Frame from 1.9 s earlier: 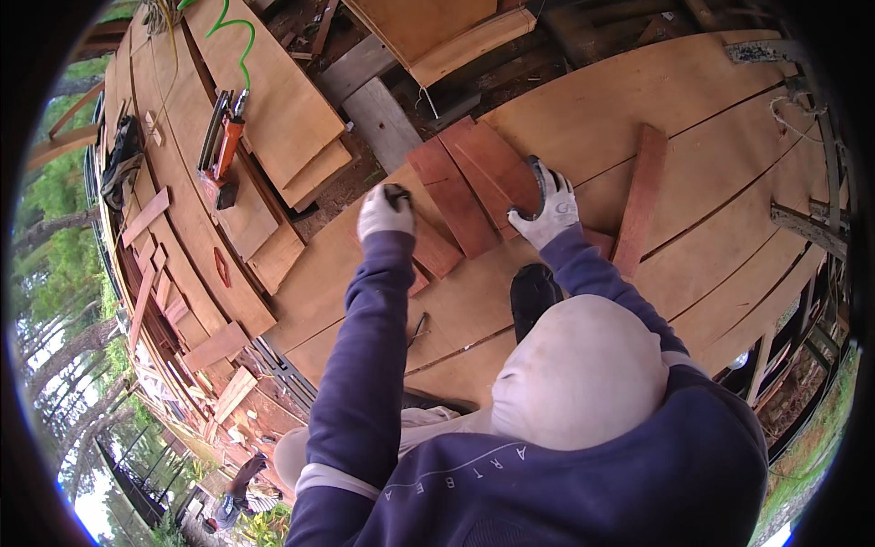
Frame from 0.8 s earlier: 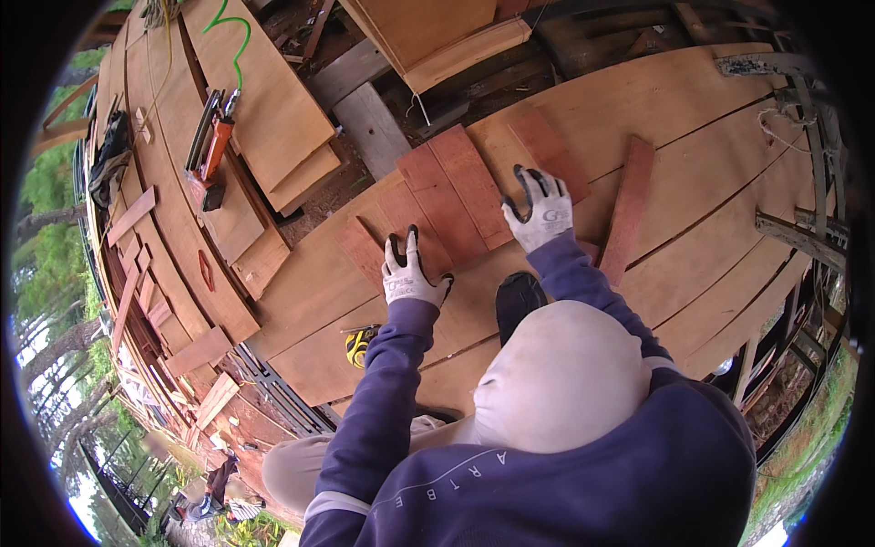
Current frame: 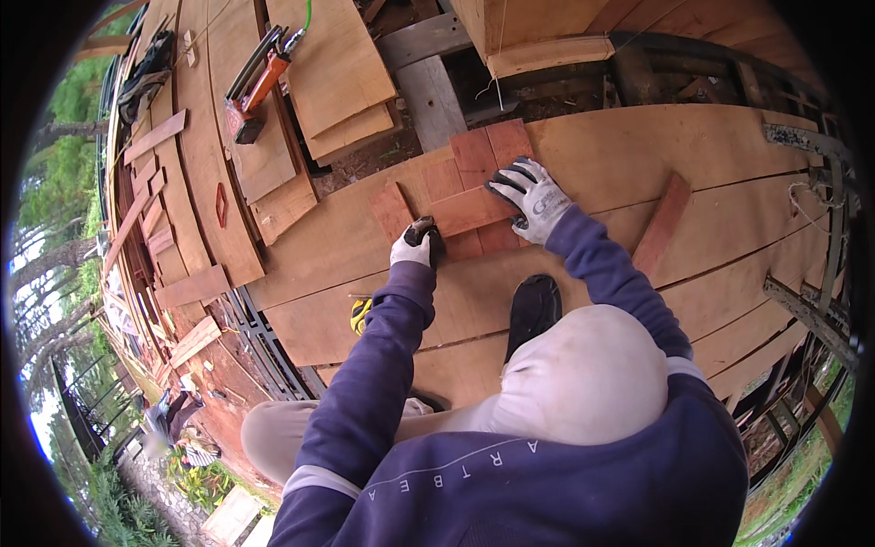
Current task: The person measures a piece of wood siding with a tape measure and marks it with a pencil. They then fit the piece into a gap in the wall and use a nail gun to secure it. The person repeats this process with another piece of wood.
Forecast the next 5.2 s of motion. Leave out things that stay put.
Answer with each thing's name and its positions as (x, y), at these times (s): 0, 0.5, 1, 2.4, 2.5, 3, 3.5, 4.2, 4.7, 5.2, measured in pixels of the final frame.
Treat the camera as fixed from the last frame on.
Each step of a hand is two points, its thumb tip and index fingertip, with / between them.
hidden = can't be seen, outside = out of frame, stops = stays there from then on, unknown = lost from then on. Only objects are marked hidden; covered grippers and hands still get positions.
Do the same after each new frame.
left hand: (430, 234)/(431, 221) (430, 235)/(430, 227) (440, 238)/(438, 224) (335, 174)/(328, 141) (85, 289)/(60, 204) unknown
right hand: (518, 218)/(499, 180) (542, 215)/(553, 199) (549, 218)/(553, 203) (566, 203)/(569, 179) (585, 151)/(586, 108) (280, 28)/(293, 8) (384, 99)/(392, 75) (393, 114)/(395, 90) (375, 133)/(377, 112) (393, 130)/(396, 109)

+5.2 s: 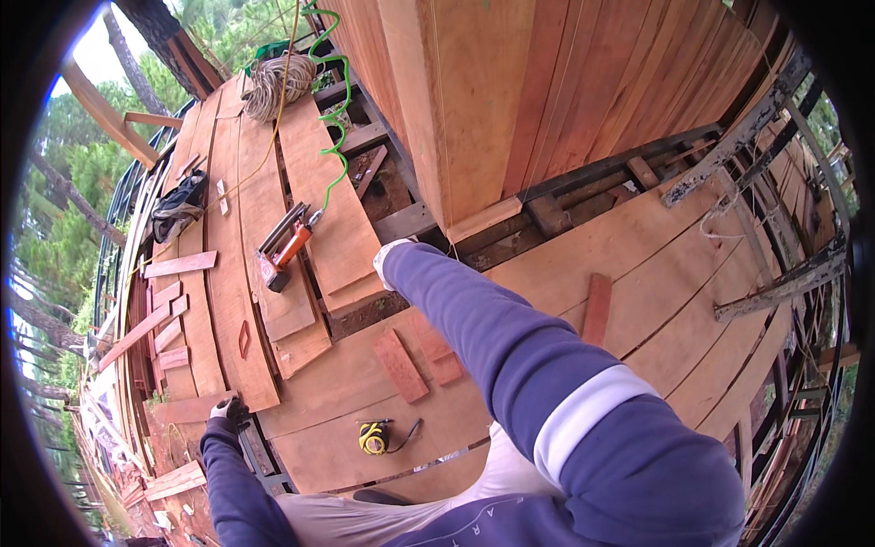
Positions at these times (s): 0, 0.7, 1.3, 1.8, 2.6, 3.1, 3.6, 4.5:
left hand: (237, 396)/(239, 397) (243, 378)/(245, 379) (244, 375)/(246, 375) (248, 374)/(250, 374) (249, 370)/(253, 371) (254, 368)/(260, 373) (286, 372)/(284, 381) (387, 416)/(365, 412)
right hand: (392, 284)/(393, 272) (400, 277)/(403, 258) (400, 281)/(401, 261) (402, 278)/(402, 259) (403, 276)/(405, 258) (405, 273)/(406, 257) (386, 275)/(388, 258) (387, 288)/(391, 273)

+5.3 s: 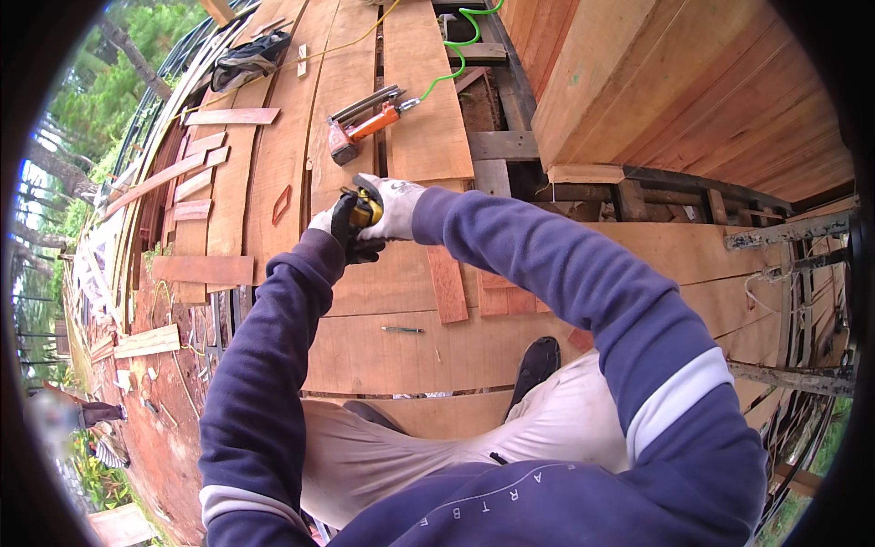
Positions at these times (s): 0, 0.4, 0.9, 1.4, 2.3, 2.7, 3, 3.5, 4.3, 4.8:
yellow and black tape measure: (362, 209) (393, 213) (416, 209) (450, 241) (477, 242) (478, 239) (501, 237) (454, 234) (361, 249) (301, 230)
left hand: (354, 191)/(372, 210) (368, 193)/(381, 194) (356, 184)/(355, 185) (238, 209)/(241, 209) (294, 244)/(292, 254) (295, 245)/(295, 254) (306, 236)/(301, 246) (285, 257)/(280, 270) (359, 198)/(366, 203) (288, 161)/(312, 172)
right hand: (365, 236)/(364, 178) (376, 221)/(374, 171) (384, 206)/(389, 208) (422, 244)/(430, 249) (460, 245)/(458, 247) (465, 246)/(461, 246) (485, 232)/(479, 238) (445, 228)/(447, 231) (345, 208)/(350, 223) (408, 206)/(415, 218)

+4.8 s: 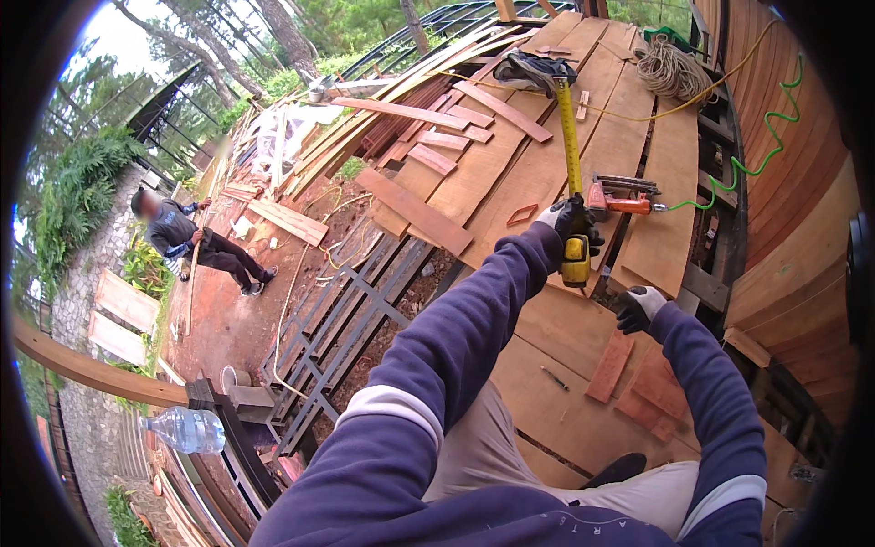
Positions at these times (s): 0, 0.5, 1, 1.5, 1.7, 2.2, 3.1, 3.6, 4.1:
yellow and black tape measure: (576, 258) (520, 313) (543, 373) (571, 372) (573, 376) (559, 372) (574, 373) (580, 372) (581, 371)
left hand: (580, 197)/(589, 218) (572, 300)/(560, 310) (576, 380)/(565, 385) (589, 376)/(576, 377) (588, 380)/(575, 383) (585, 374)/(567, 377) (595, 379)/(577, 380) (601, 376)/(581, 377) (598, 373)/(581, 374)
right hand: (625, 289)/(622, 301) (678, 302)/(677, 311) (654, 419)/(646, 417) (668, 432)/(667, 428) (668, 435)/(670, 428) (673, 437)/(678, 432) (672, 438)/(676, 431) (671, 431)/(675, 427) (669, 431)/(674, 427)

